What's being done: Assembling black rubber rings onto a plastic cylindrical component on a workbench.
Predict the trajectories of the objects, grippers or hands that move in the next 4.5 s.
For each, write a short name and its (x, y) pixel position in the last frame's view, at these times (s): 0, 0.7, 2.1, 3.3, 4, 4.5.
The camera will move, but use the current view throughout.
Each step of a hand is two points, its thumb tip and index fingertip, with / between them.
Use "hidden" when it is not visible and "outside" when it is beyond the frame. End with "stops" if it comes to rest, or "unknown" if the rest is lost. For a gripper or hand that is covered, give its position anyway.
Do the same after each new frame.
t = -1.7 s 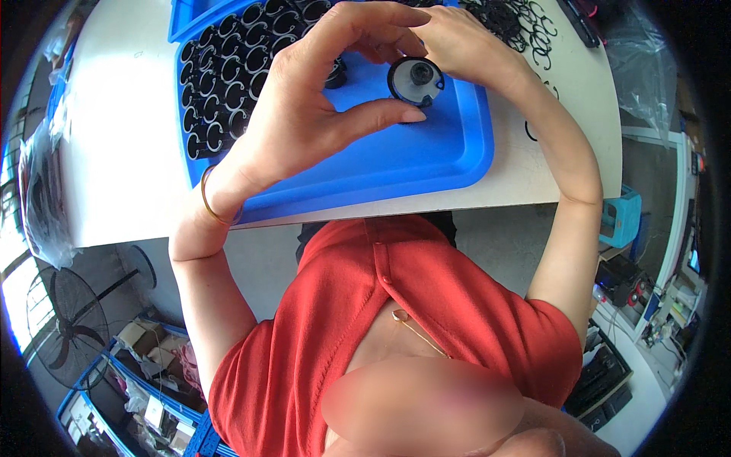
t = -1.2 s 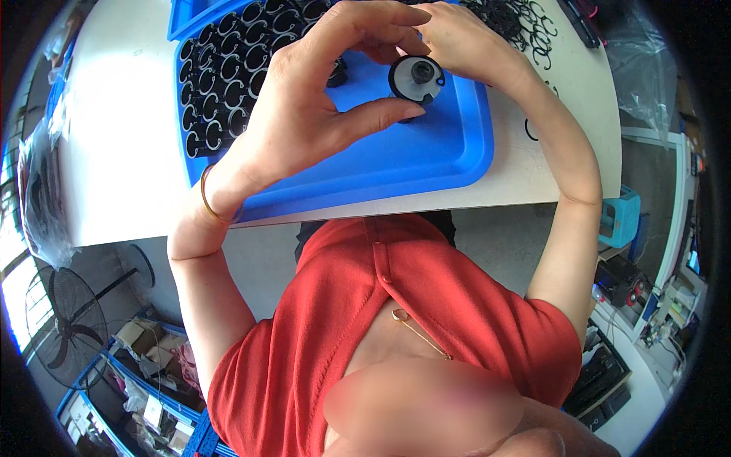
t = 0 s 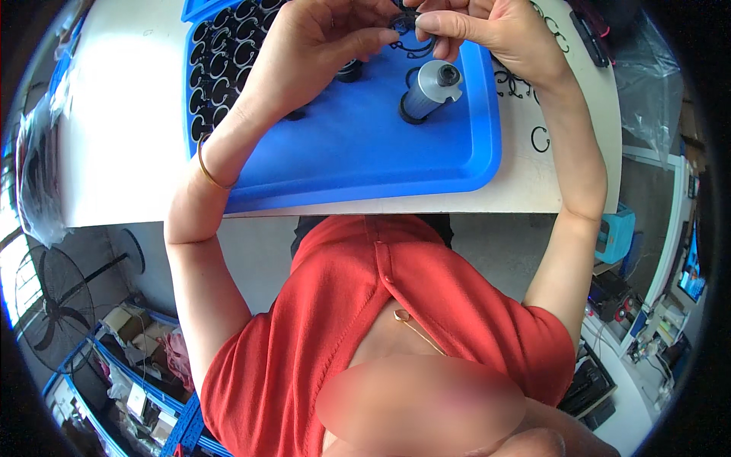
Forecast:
left hand: (383, 36)/(384, 22) (376, 16)/(375, 2) (376, 15)/(375, 28) (373, 17)/(373, 21) (411, 99)/(417, 26) (422, 121)/(440, 62)
right hand: (420, 23)/(408, 9) (409, 2)/outside outside (418, 3)/(418, 9) outside/(410, 1) outside/(406, 3)

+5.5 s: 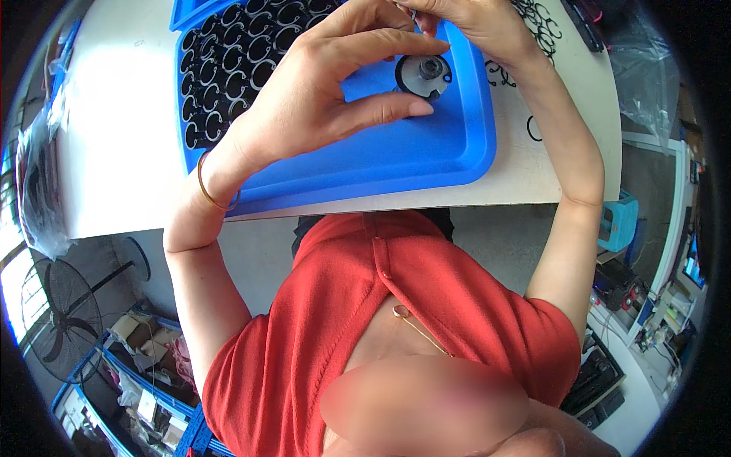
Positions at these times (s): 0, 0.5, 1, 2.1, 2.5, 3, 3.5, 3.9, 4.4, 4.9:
black open ring: hidden hidden hidden hidden hidden (389, 26) (407, 49) (424, 73) (418, 76) hidden
left hand: (407, 111)/(439, 50) (412, 104)/(430, 47) (407, 109)/(424, 50) (361, 25)/(360, 1) (350, 18)/(349, 3) (370, 45)/(364, 19) (398, 95)/outside (410, 113)/(422, 1) (408, 113)/(428, 15) (356, 22)/outside

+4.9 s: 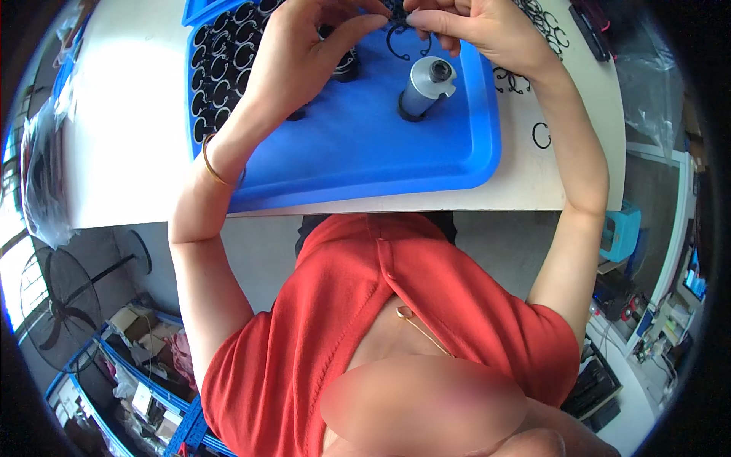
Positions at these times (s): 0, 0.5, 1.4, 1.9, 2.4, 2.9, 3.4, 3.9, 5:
black open ring: hidden (392, 18) (386, 17) (433, 76) (431, 78) hidden hidden hidden hidden
left hand: (368, 25)/outside (371, 16)/(367, 1) (391, 58)/outside (413, 111)/outside (411, 107)/outside (418, 117)/outside (334, 0)/outside (354, 2)/outside (370, 33)/outside
right hand: (409, 23)/(408, 15) outside/(406, 22) outside/(410, 9) outside/(402, 13) unknown

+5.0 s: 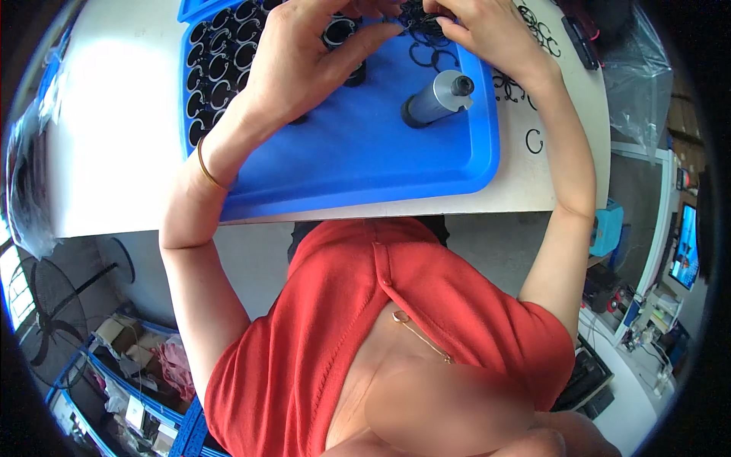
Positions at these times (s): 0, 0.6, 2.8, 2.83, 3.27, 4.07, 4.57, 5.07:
black open ring: hidden hidden hidden hidden hidden hidden (447, 32) (425, 34)
left hand: (382, 38)/(386, 3) (380, 38)/(382, 11) (380, 45)/(389, 20) (380, 45)/(390, 21) (379, 48)/(386, 22) (378, 47)/(389, 27) (385, 51)/(393, 18) (387, 48)/(387, 36)
right hand: (442, 20)/(440, 10) (460, 9)/outside (464, 29)/(456, 18) (463, 31)/(454, 21) (480, 11)/(472, 1) (464, 29)/(462, 23) (461, 27)/(459, 19) (434, 23)/(430, 17)

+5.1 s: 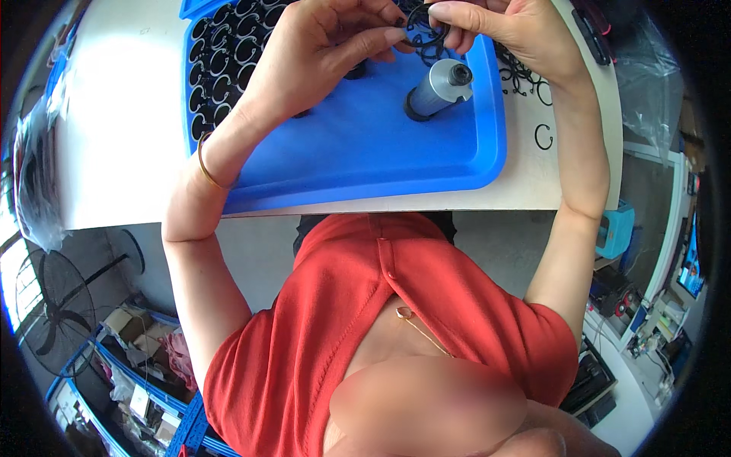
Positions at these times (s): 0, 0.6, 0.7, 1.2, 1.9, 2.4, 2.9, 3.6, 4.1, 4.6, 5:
black open ring: (426, 25) (407, 31) (407, 30) (401, 18) (447, 80) (445, 81) hidden hidden hidden hidden hidden
black open ring: hidden hidden hidden hidden hidden hidden (447, 14) (410, 16) (410, 8) (400, 12) (421, 35)
left hand: (388, 39)/(388, 28) (386, 31)/(390, 6) (383, 30)/outside (378, 13)/(386, 21) (431, 116)/(445, 29) (431, 116)/(446, 24) (395, 33)/outside (374, 6)/(379, 15) (374, 10)/(373, 6) (387, 32)/outside (397, 51)/outside
right hand: (435, 13)/(430, 7) outside/(421, 6) (423, 7)/(422, 10) (428, 18)/(423, 12) outside outside outside (432, 17)/(432, 8) (428, 21)/(427, 15) (418, 12)/(419, 13) (443, 19)/(443, 14)

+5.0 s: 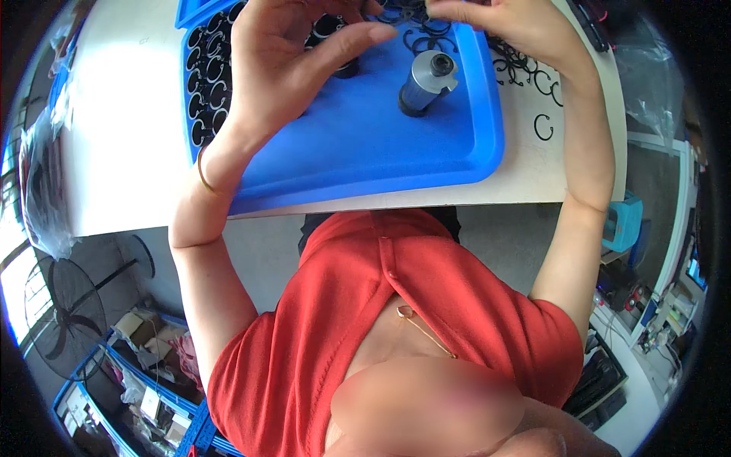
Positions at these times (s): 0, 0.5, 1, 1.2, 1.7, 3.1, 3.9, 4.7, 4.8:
black open ring: (403, 31) (434, 69) (430, 69) (427, 69) hidden hidden hidden hidden hidden
black open ring: hidden hidden hidden hidden hidden hidden (417, 19) (395, 20) (393, 22)
left hand: (382, 48)/outside (408, 106)/outside (407, 103)/(438, 3) (403, 102)/(430, 1) (405, 95)/outside (394, 78)/(386, 3) (390, 51)/(383, 1) (366, 23)/(363, 12) (367, 24)/(363, 12)
right hand: (428, 12)/(428, 8) (433, 50)/(446, 33) (435, 47)/(439, 37) (433, 52)/(435, 36) (440, 68)/(440, 46) (437, 57)/(439, 44) (434, 40)/(434, 29) (417, 15)/(420, 18) (412, 12)/(415, 18)

